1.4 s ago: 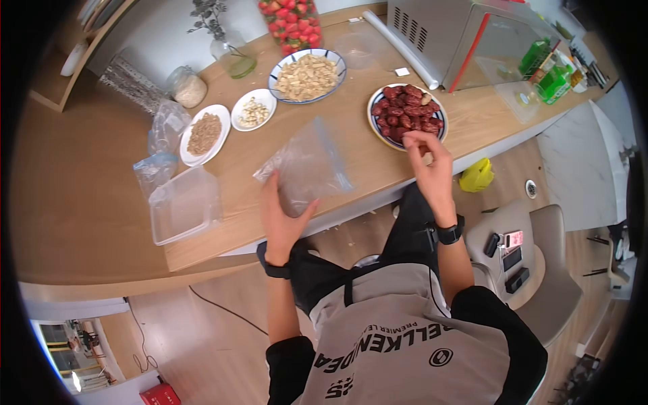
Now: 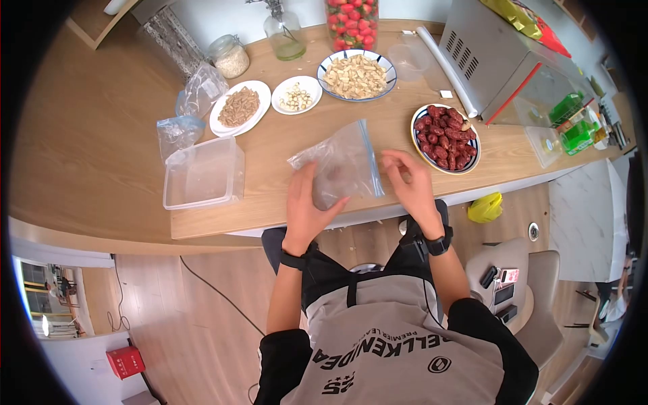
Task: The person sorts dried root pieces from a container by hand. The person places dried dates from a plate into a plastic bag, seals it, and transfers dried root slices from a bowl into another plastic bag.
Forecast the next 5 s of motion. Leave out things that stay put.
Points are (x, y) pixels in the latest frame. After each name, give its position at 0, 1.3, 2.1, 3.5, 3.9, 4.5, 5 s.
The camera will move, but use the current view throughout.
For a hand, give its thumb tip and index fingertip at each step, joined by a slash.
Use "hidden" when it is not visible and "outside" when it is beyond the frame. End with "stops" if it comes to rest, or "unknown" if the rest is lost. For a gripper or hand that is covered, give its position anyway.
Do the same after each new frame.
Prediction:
clear zip bag with blue seal: (339, 165) (344, 163) (340, 166) (342, 133) (347, 136) (351, 136) (352, 136)
dried red date: hidden hidden hidden hidden hidden (459, 139) (360, 146)
left hand: (342, 198)/(315, 161) (340, 196)/(318, 161) (342, 197)/(319, 164) (353, 171)/(322, 142) (355, 173)/(323, 142) stops
right hand: (383, 167)/(382, 155) (423, 219)/(413, 205) (472, 136)/(467, 124) (364, 162)/(359, 141) (466, 144)/(468, 132) (453, 139)/(460, 134) (412, 122)/(417, 105)

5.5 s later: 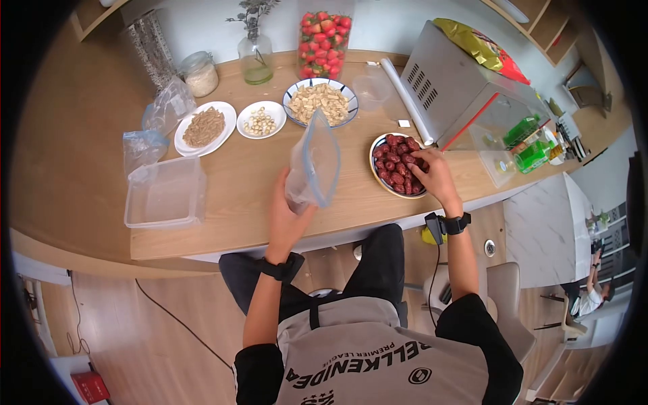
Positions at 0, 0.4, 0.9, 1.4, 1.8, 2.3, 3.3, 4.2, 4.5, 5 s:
dried red date: (413, 160) (393, 144) hidden hidden hidden hidden hidden hidden hidden hidden
dried red date: hidden hidden hidden (388, 173) (339, 147) hidden hidden hidden hidden hidden
right hand: (411, 166)/(414, 154) (396, 154)/(401, 138) (400, 170)/(404, 157) (387, 178)/(386, 165) (359, 154)/(361, 132) (398, 181)/(400, 168) (400, 162)/(405, 157) (361, 152)/(361, 136) (393, 165)/(398, 152) (418, 169)/(426, 158)

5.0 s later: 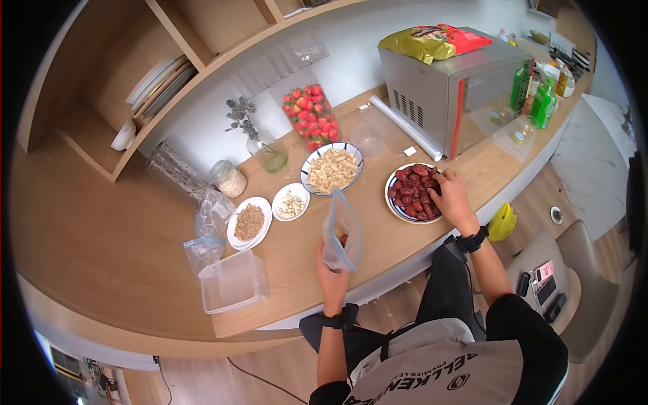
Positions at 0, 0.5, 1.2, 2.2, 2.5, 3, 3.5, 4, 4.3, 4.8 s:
dried red date: (433, 186) (378, 202) hidden hidden hidden hidden hidden hidden hidden hidden
dried red date: hidden hidden hidden hidden hidden (420, 170) (388, 185) (351, 278) (353, 279) (354, 231)
right hand: (431, 191)/(435, 177) (379, 209)/(385, 195) (441, 183)/(443, 174) (371, 201)/(365, 182) (431, 165)/(430, 154) (417, 173)/(416, 163) (395, 188)/(388, 174) (376, 280)/(379, 267) (350, 284)/(347, 266) (358, 244)/(359, 221)

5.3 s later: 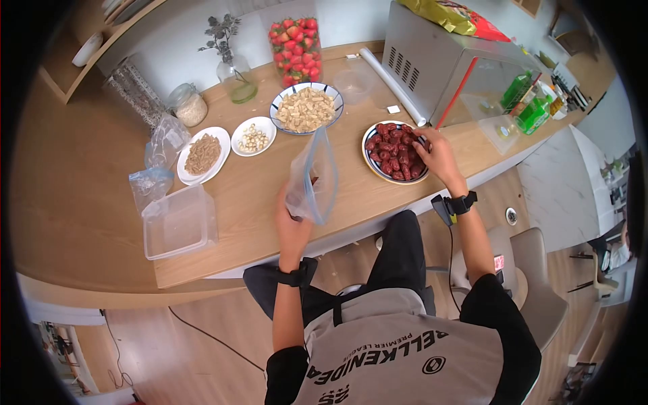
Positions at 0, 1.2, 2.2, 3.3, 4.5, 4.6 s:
dried red date: hidden hidden (410, 153) (326, 193) (318, 182) (318, 182)
right hand: (414, 145)/(414, 133) (404, 153)/(404, 140) (401, 157)/(404, 147) (407, 153)/(404, 149) (403, 168)/(406, 160) (405, 175)/(407, 163)

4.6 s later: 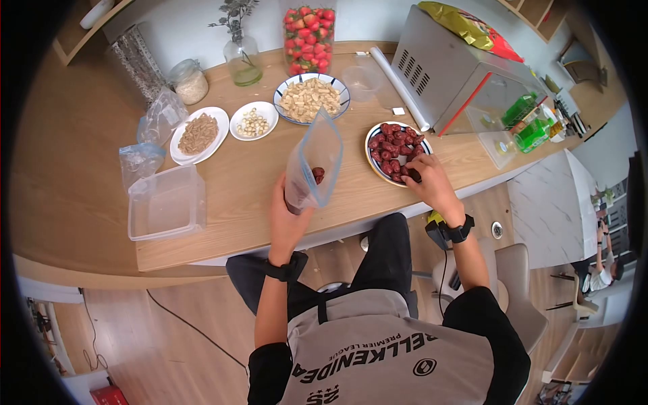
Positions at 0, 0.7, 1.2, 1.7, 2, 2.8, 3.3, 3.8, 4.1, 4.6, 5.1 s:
dried red date: (413, 174) (335, 144) hidden hidden hidden hidden hidden hidden hidden hidden hidden
dried red date: hidden hidden hidden hidden hidden hidden (425, 139) (354, 129) hidden hidden hidden
dried red date: hidden hidden hidden hidden hidden hidden hidden hidden hidden (421, 166) (394, 135)
right hand: (406, 177)/(409, 166) (361, 140)/(361, 115) (411, 176)/(412, 162) (412, 177)/(413, 165) (413, 175)/(414, 163) (421, 134)/(420, 122) (423, 143)/(421, 132) (373, 130)/(371, 108) (412, 153)/(414, 138) (417, 172)/(422, 162) (399, 145)/(401, 130)

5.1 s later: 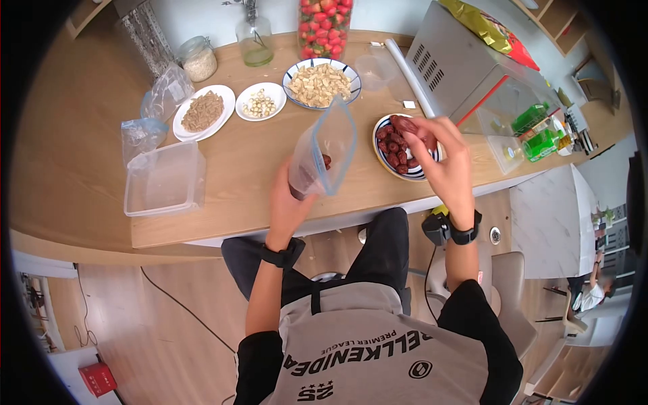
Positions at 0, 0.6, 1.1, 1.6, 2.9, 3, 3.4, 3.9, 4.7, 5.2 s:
dried red date: hidden (428, 159) (420, 149) (395, 123) hidden hidden hidden hidden hidden hidden
dried red date: hidden hidden hidden hidden hidden hidden (405, 163) (398, 133) hidden hidden
dried red date: hidden hidden hidden hidden hidden hidden hidden hidden (400, 158) (397, 123)
right hand: (410, 137)/(413, 122) (426, 162)/(429, 149) (417, 156)/(426, 140) (398, 132)/(406, 123) (378, 117)/(375, 98) (383, 119)/(383, 107) (399, 165)/(402, 156) (396, 144)/(401, 130) (396, 163)/(395, 150) (395, 134)/(405, 118)

